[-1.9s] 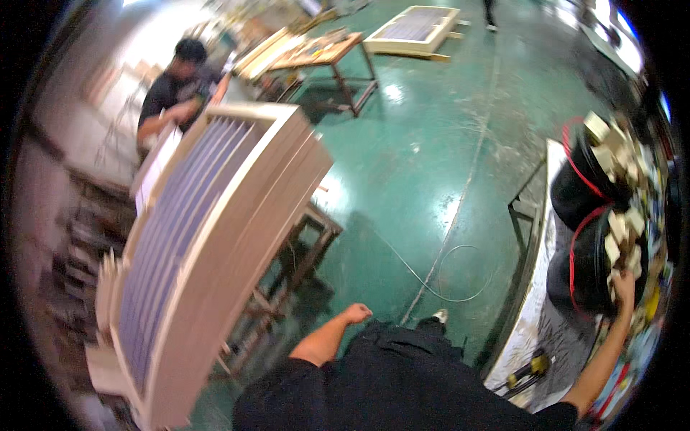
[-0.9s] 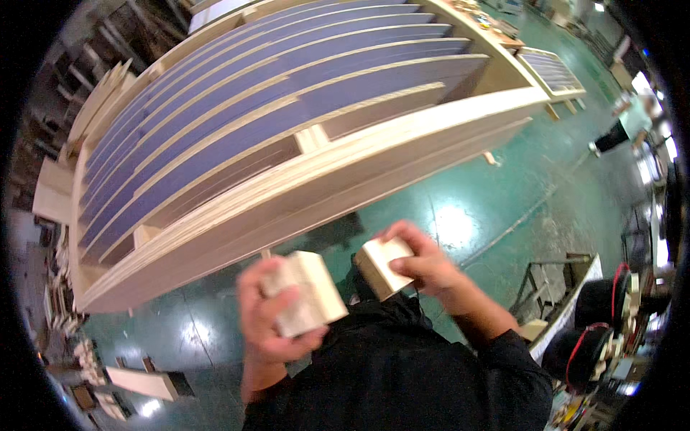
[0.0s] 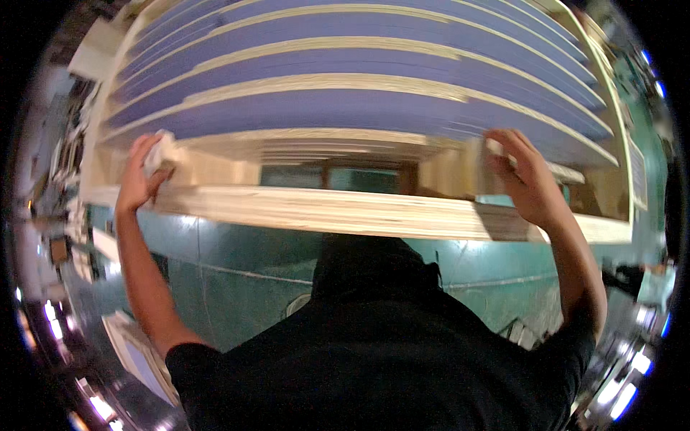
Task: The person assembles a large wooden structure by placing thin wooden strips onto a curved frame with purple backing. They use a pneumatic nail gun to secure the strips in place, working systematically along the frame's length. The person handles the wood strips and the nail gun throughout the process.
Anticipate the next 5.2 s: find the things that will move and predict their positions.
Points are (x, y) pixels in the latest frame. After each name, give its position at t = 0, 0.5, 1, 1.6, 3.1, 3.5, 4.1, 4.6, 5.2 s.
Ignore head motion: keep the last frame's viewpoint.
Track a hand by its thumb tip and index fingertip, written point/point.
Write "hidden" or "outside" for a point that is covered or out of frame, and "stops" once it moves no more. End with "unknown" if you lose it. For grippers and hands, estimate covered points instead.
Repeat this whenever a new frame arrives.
small plywood block: (160, 153) (176, 143) (203, 143) (180, 124) hidden (170, 162) stops
small plywood block: (494, 164) (500, 171) (489, 171) (443, 163) hidden (478, 183) stops
yellow pneumatic nail gun: hidden hidden hidden hidden (434, 422) (431, 418) (459, 427) (467, 369) (553, 296)
left hand: (161, 171)/(160, 137) (172, 157)/(175, 147) (200, 151)/(200, 119) (187, 128)/(179, 116) (367, 312)/(367, 306) (326, 291)/(327, 282) (365, 278)/(364, 276) (374, 290)/(382, 281) (416, 246)/(468, 179)
right hand: (494, 162)/(489, 141) (493, 187)/(498, 149) (473, 181)/(492, 142) (426, 157)/(458, 119) (430, 407)/(432, 415) (428, 409)/(430, 418) (444, 420)/(453, 417) (444, 366)/(462, 351) (538, 328)/(539, 294)

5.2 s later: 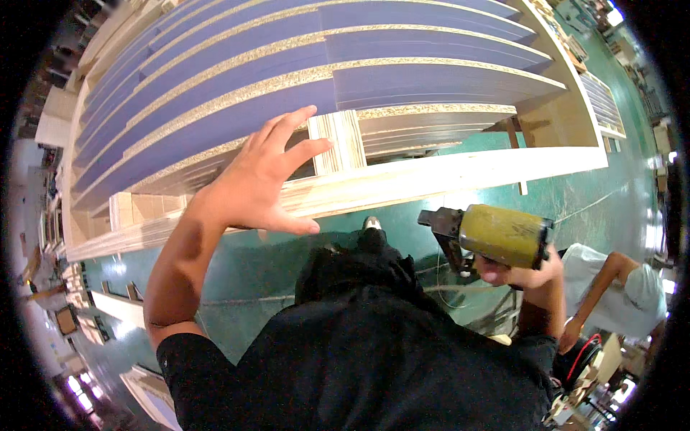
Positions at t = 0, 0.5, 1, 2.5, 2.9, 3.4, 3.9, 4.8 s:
small plywood block: (121, 210) (121, 210) (121, 210) (121, 210) (121, 210) (131, 201) (142, 192) hidden
small plywood block: (337, 141) (335, 136) (336, 132) (341, 138) (358, 131) (328, 141) stops
yellow pneumatic nail gun: (496, 237) (406, 133) (385, 137) (432, 138) (491, 182) (421, 189) (258, 224) (93, 216)
left hand: (306, 222)/(330, 142) (315, 216)/(336, 139) (319, 215)/(336, 140) (318, 217)/(331, 136) (340, 216)/(357, 136) (125, 201)/(117, 187) (120, 217)/(126, 201) (120, 216)/(126, 197)
right hand: (487, 280)/(479, 240) (435, 179)/(409, 118) (414, 181)/(376, 133) (457, 182)/(435, 131) (502, 214)/(473, 153) (438, 241)/(415, 189) (276, 283)/(262, 230) (107, 232)/(113, 221)

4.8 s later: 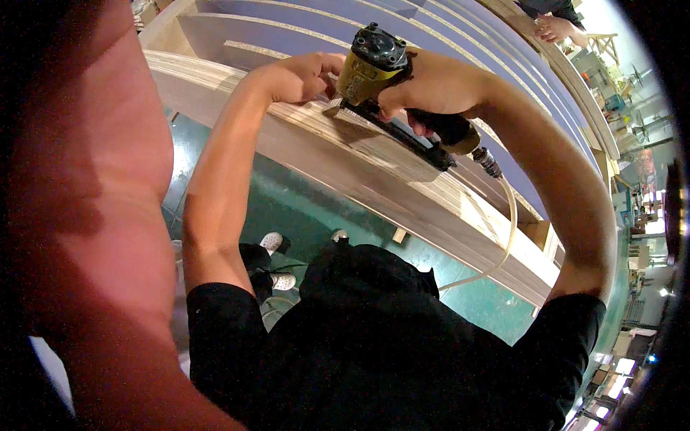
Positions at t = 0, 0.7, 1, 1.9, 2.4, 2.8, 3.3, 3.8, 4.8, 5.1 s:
small plywood block: hidden hidden (334, 91) (354, 92) (356, 94) (352, 95) (352, 95) (358, 96) (361, 99) (357, 96)
yellow pneumatic nail gun: (372, 71) (367, 74) (376, 81) (508, 220) (491, 227) (489, 220) (488, 218) (494, 226) (491, 230) (489, 251)
left hand: (319, 94)/(352, 90) (325, 93)/(358, 87) (323, 101)/(359, 85) (350, 102)/(343, 85) (348, 103)/(348, 80) (345, 99)/(352, 73) (350, 96)/(347, 68) (351, 94)/(352, 66) (321, 85)/(330, 61) (350, 68)/(360, 48)
right hand: (384, 112)/(390, 111) (384, 116)/(392, 113) (391, 123)/(392, 118) (511, 239)/(518, 204) (497, 247)/(512, 209) (495, 239)/(510, 206) (499, 237)/(512, 205) (491, 252)/(513, 213) (481, 255)/(510, 227) (494, 259)/(512, 242)

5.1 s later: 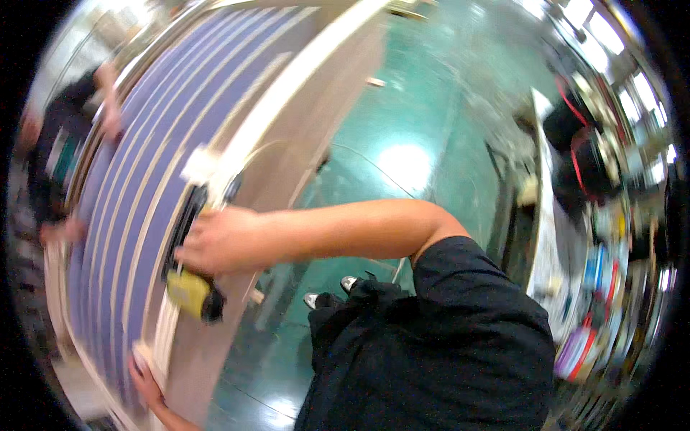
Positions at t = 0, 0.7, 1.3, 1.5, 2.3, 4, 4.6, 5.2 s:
yellow pneumatic nail gun: (192, 289) (511, 235) (543, 241) (562, 244) hidden hidden hidden hidden
curved purple-faced wood strip: hidden hidden hidden hidden (118, 139) (159, 283) (159, 277) (156, 282)
left hand: (140, 336)/(127, 325) (152, 268)/(139, 259) (138, 390)/(128, 388) (150, 387)/(148, 389) (179, 371)/(162, 373) (145, 345)/(150, 349) (151, 358)/(144, 349) (151, 360)/(143, 354)
right hand: (209, 265)/(185, 254) (502, 246)/(507, 247) (533, 250)/(536, 249) (558, 239)/(565, 238) (168, 119)/(131, 107) (186, 220)/(178, 212) (200, 183)/(188, 173) (195, 195)/(183, 182)

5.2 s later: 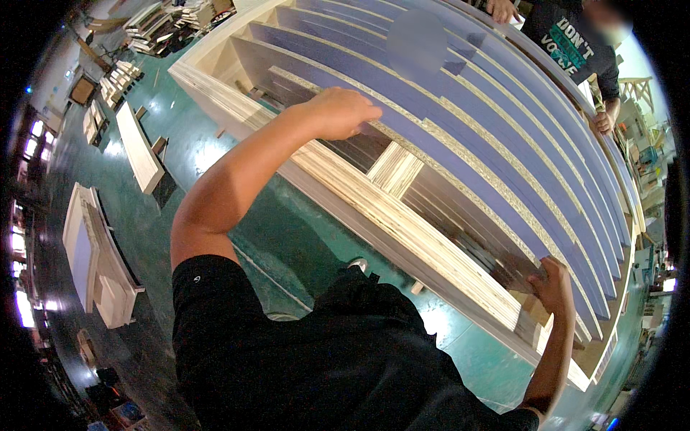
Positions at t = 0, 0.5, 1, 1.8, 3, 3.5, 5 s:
curved purple-faced wood strip: (464, 189) (460, 192) (477, 207) (471, 201) stops
curved purple-faced wood strip: hidden hidden (547, 144) (510, 182) (499, 174) stops
left hand: (356, 128)/(366, 118) (352, 129)/(361, 118) (392, 147)/(411, 136) (473, 186)/(478, 174) (457, 164)/(472, 150) (493, 176)/(500, 176) (477, 176)/(498, 165)
right hand: (531, 282)/(545, 274) (531, 279)/(541, 268) (524, 278)/(543, 262) (545, 228)/(553, 205) (518, 209)/(519, 203) (538, 230)/(548, 219) (528, 221)/(542, 215)

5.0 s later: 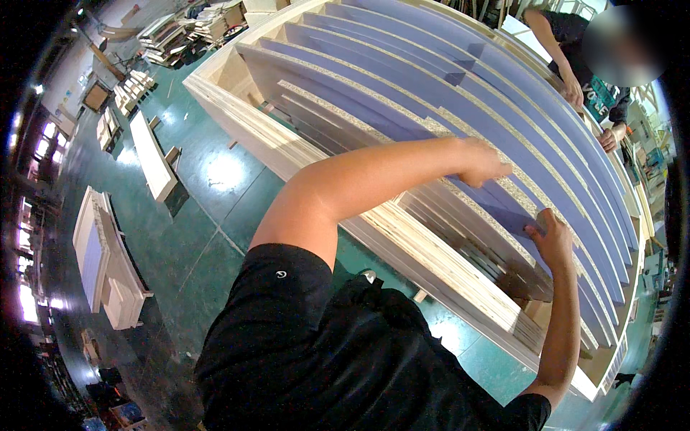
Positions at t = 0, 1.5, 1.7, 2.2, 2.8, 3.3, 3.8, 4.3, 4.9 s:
curved purple-faced wood strip: (501, 185) (465, 155) (484, 173) (506, 196) (513, 198) (514, 198) (509, 195) (501, 191) (502, 179)
left hand: (477, 183)/(498, 172) (326, 83)/(330, 77) (343, 85)/(350, 79) (377, 134)/(413, 105) (399, 130)/(413, 111) (400, 135)/(409, 111) (395, 134)/(408, 111) (399, 135)/(414, 113) (401, 132)/(412, 110)
right hand: (529, 227)/(543, 220) (529, 234)/(546, 225) (530, 243)/(547, 241) (525, 243)/(539, 217) (537, 250)/(547, 237) (537, 251)/(548, 238) (535, 250)/(546, 237) (536, 254)/(549, 242) (531, 244)/(542, 225)

